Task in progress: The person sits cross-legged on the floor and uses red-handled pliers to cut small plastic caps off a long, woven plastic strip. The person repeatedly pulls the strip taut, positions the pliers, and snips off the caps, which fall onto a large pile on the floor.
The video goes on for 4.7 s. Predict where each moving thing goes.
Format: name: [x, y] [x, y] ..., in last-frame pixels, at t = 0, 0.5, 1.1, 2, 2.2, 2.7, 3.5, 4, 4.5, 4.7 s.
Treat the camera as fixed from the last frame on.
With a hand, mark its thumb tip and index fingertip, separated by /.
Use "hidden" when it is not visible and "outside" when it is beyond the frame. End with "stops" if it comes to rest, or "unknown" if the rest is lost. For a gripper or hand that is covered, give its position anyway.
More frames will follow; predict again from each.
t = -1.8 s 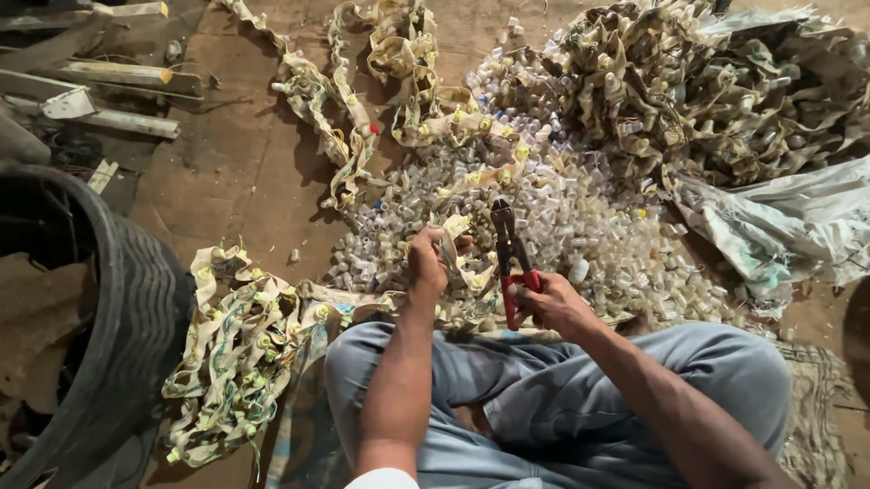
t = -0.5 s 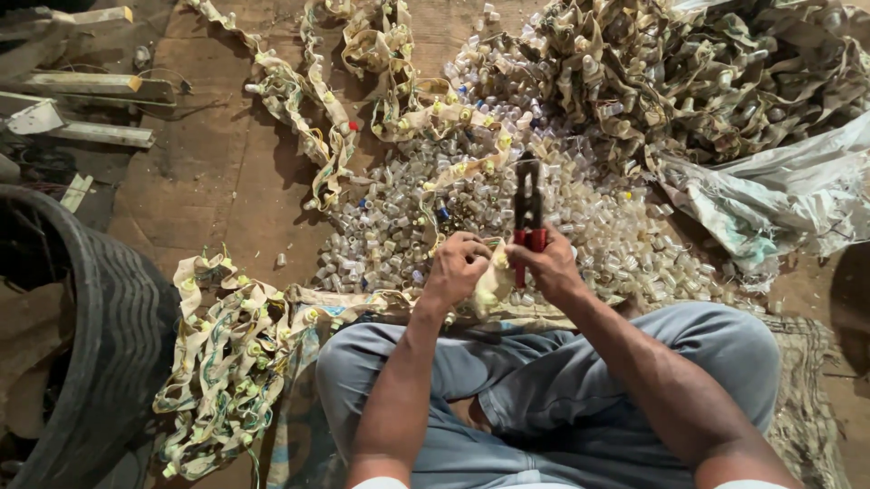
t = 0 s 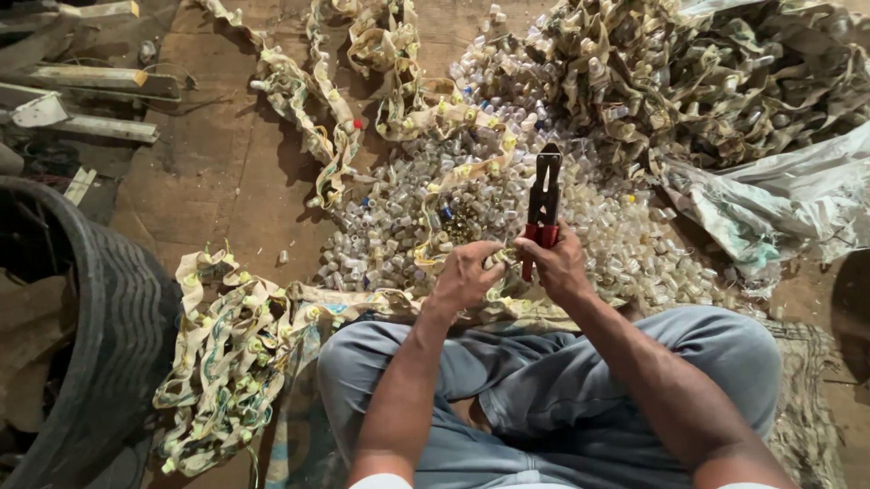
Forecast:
red-handled pliers: [542, 208] [523, 229] [508, 255] [497, 259] [499, 259] [506, 255] [514, 243] [517, 228] [521, 231] [529, 230]
long woven strip with caps: [500, 254] [477, 254] [454, 243] [454, 236] [455, 236] [444, 240] [461, 245] [486, 257] [494, 263] [494, 257]
left hand: [504, 265]/[500, 245] [483, 240]/[479, 229] [453, 223]/[454, 216] [459, 236]/[461, 224] [458, 235]/[462, 222] [435, 221]/[448, 235] [458, 234]/[459, 242] [487, 252]/[485, 254] [496, 264]/[485, 249] [498, 271]/[490, 247]
right hand: [519, 243]/[528, 235] [517, 245]/[520, 248] [516, 285]/[512, 276] [510, 289]/[499, 259] [506, 286]/[500, 261] [505, 277]/[508, 275] [509, 261]/[504, 261] [510, 254]/[507, 240] [525, 258]/[518, 249] [526, 252]/[522, 242]

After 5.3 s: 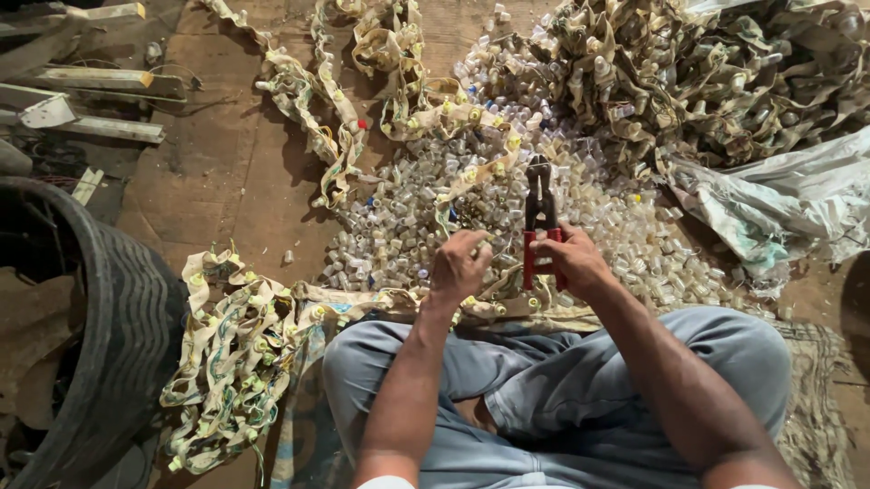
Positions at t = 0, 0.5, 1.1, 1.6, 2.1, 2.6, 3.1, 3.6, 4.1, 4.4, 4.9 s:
red-handled pliers: [541, 224] [517, 232] [503, 263] [501, 263] [499, 257] [511, 259] [511, 260] [521, 245] [531, 237] [515, 230] [535, 222]
long woven strip with caps: [476, 247] [456, 232] [450, 225] [451, 227] [450, 226] [443, 237] [446, 237] [472, 249] [493, 274] [487, 258] [494, 261]
left hand: [485, 246]/[487, 237] [466, 233]/[462, 225] [460, 227]/[460, 225] [466, 233]/[466, 228] [462, 230]/[465, 229] [440, 221]/[442, 217] [434, 220]/[431, 212] [454, 233]/[449, 225] [483, 286]/[486, 273] [495, 282]/[483, 246] [501, 266]/[492, 248]
right hand: [532, 244]/[532, 236] [517, 263]/[512, 252] [522, 292]/[505, 268] [518, 289]/[505, 265] [521, 287]/[503, 262] [503, 271]/[514, 288] [508, 272]/[508, 277] [502, 258]/[506, 250] [511, 254]/[518, 242] [505, 265]/[509, 240] [516, 247]/[523, 232]

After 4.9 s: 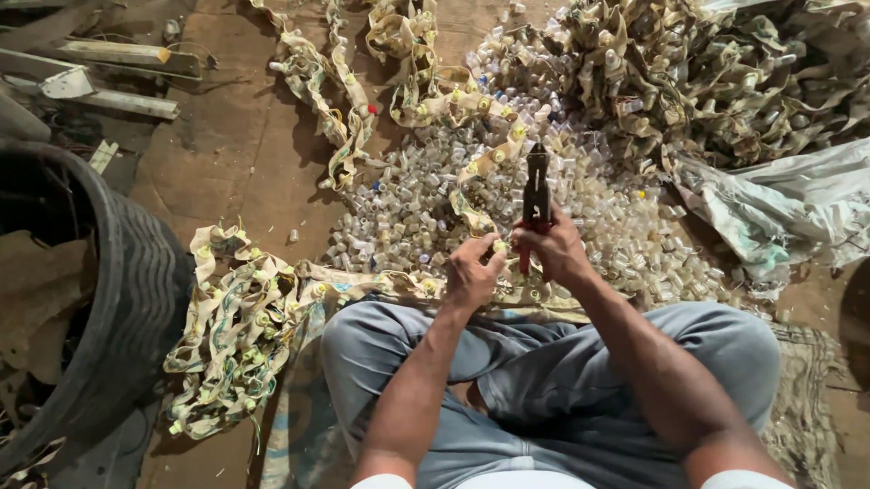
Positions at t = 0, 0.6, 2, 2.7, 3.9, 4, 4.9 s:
red-handled pliers: [536, 206] [531, 237] [506, 255] [503, 253] [506, 271] [503, 274] [530, 228]
long woven strip with caps: [493, 244] [470, 221] [466, 211] [465, 209] [449, 229] [449, 229] [484, 234]
left hand: [501, 250]/[492, 231] [474, 224]/[460, 202] [480, 223]/[471, 200] [475, 222]/[469, 199] [435, 238]/[449, 213] [435, 239]/[449, 214] [502, 270]/[490, 233]
right hand: [516, 231]/[524, 216] [522, 263]/[521, 254] [523, 290]/[505, 265] [497, 276]/[503, 281] [503, 288]/[503, 289] [502, 291]/[501, 294] [521, 234]/[513, 241]

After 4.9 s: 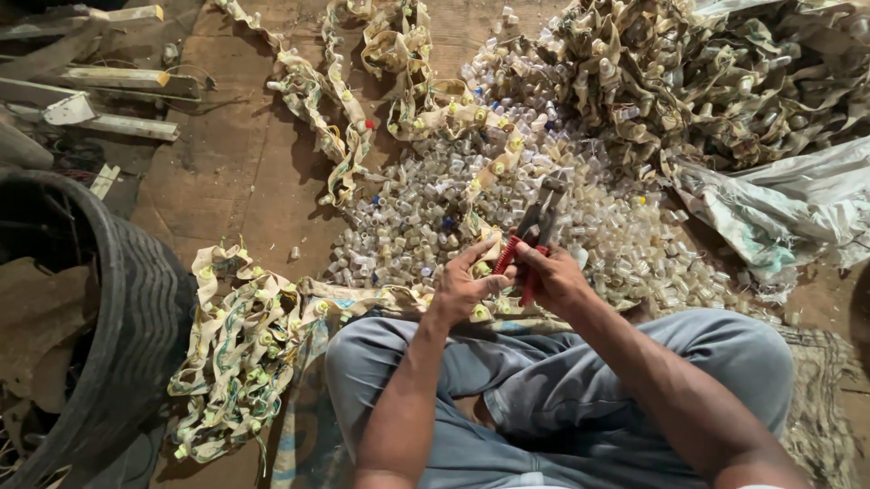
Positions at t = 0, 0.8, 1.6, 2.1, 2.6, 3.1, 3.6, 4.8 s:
red-handled pliers: [534, 238] [535, 212] [507, 223] [490, 283] [498, 286] [499, 278] [496, 261] [534, 233]
long woven strip with caps: [488, 244] [478, 248] [468, 239] [450, 225] [458, 225] [460, 224] [451, 232] [498, 266]
left hand: [508, 280]/[494, 244] [481, 256]/[481, 259] [465, 243]/[469, 242] [443, 235]/[441, 237] [451, 236]/[447, 235] [450, 237]/[448, 236] [442, 236]/[443, 228] [484, 270]/[490, 270]
right hand: [525, 244]/[517, 250] [526, 273]/[516, 229] [516, 277]/[500, 243] [511, 333]/[490, 305] [521, 331]/[495, 298] [500, 315]/[505, 304] [497, 283]/[506, 278] [517, 251]/[523, 243]

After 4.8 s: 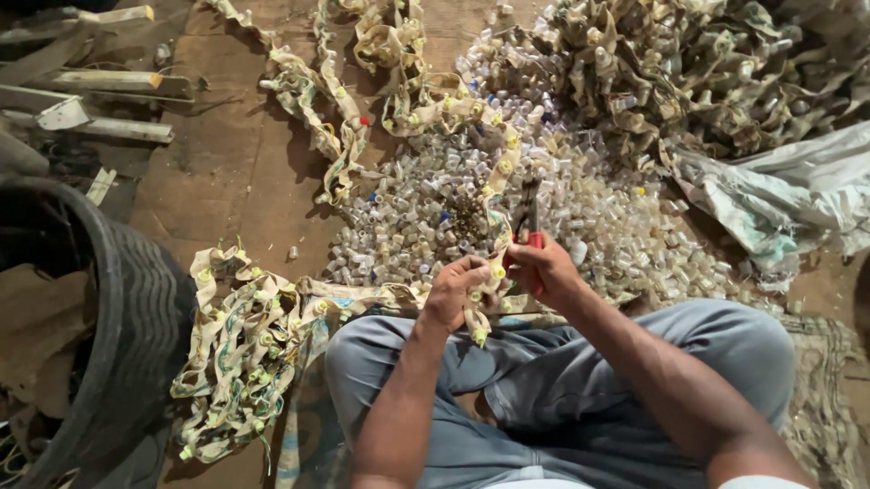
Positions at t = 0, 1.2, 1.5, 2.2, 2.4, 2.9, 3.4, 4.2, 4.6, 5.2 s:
red-handled pliers: [530, 231] [534, 229] [530, 226] [494, 267] [494, 268] [500, 276] [499, 268] stops
long woven strip with caps: [495, 265] [473, 249] [469, 243] [448, 230] [447, 230] [446, 229] [443, 231] [448, 232] stops
left hand: [481, 270]/[486, 269] [469, 247]/[459, 233] [464, 238]/[466, 240] [442, 231]/[444, 246] [438, 232]/[444, 245] [440, 229]/[444, 242] [439, 227]/[442, 239] [445, 230]/[448, 245] [451, 230]/[449, 245] [453, 229]/[452, 243]
right hand: [513, 250]/[519, 241] [526, 262]/[522, 242] [528, 265]/[522, 250] [516, 302]/[514, 292] [516, 301]/[511, 294] [512, 304]/[506, 293] [508, 305]/[502, 290] [517, 297]/[510, 281] [512, 289]/[512, 282] [510, 295]/[516, 266]

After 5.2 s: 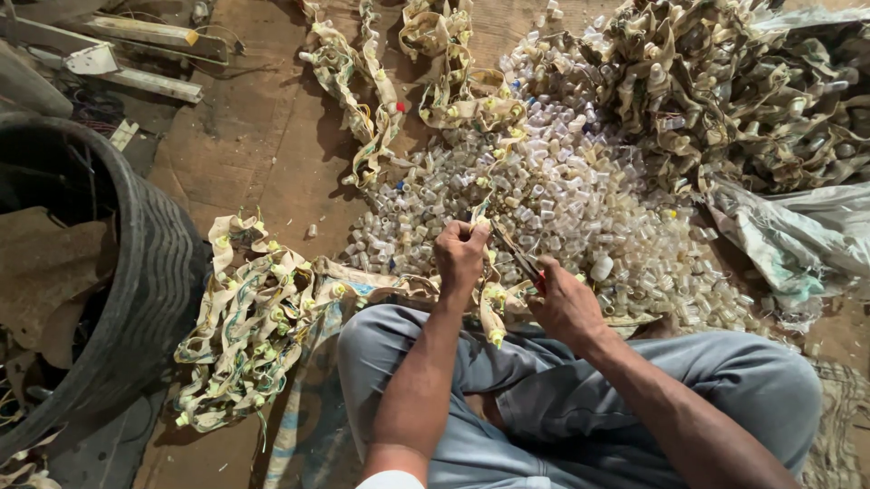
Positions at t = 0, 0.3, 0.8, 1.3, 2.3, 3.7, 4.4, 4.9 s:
red-handled pliers: [526, 265] [524, 262] [535, 264] [536, 275] [563, 236] [534, 286] [527, 261] [533, 262]
long woven strip with caps: [480, 225] [481, 225] [482, 226] [478, 225] [505, 251] [487, 232] [490, 235] [482, 238]
left hand: [484, 223]/[480, 237] [484, 224]/[480, 237] [473, 224]/[473, 228] [467, 226]/[468, 227] [486, 255]/[487, 255] [483, 223]/[489, 213] [485, 245]/[495, 222] [479, 232]/[478, 227]
right hand: [532, 297]/[542, 268] [531, 290]/[537, 278] [526, 280]/[538, 287] [529, 287]/[529, 290] [546, 259]/[546, 245] [539, 318]/[531, 275] [551, 306]/[540, 254] [557, 299]/[543, 250]

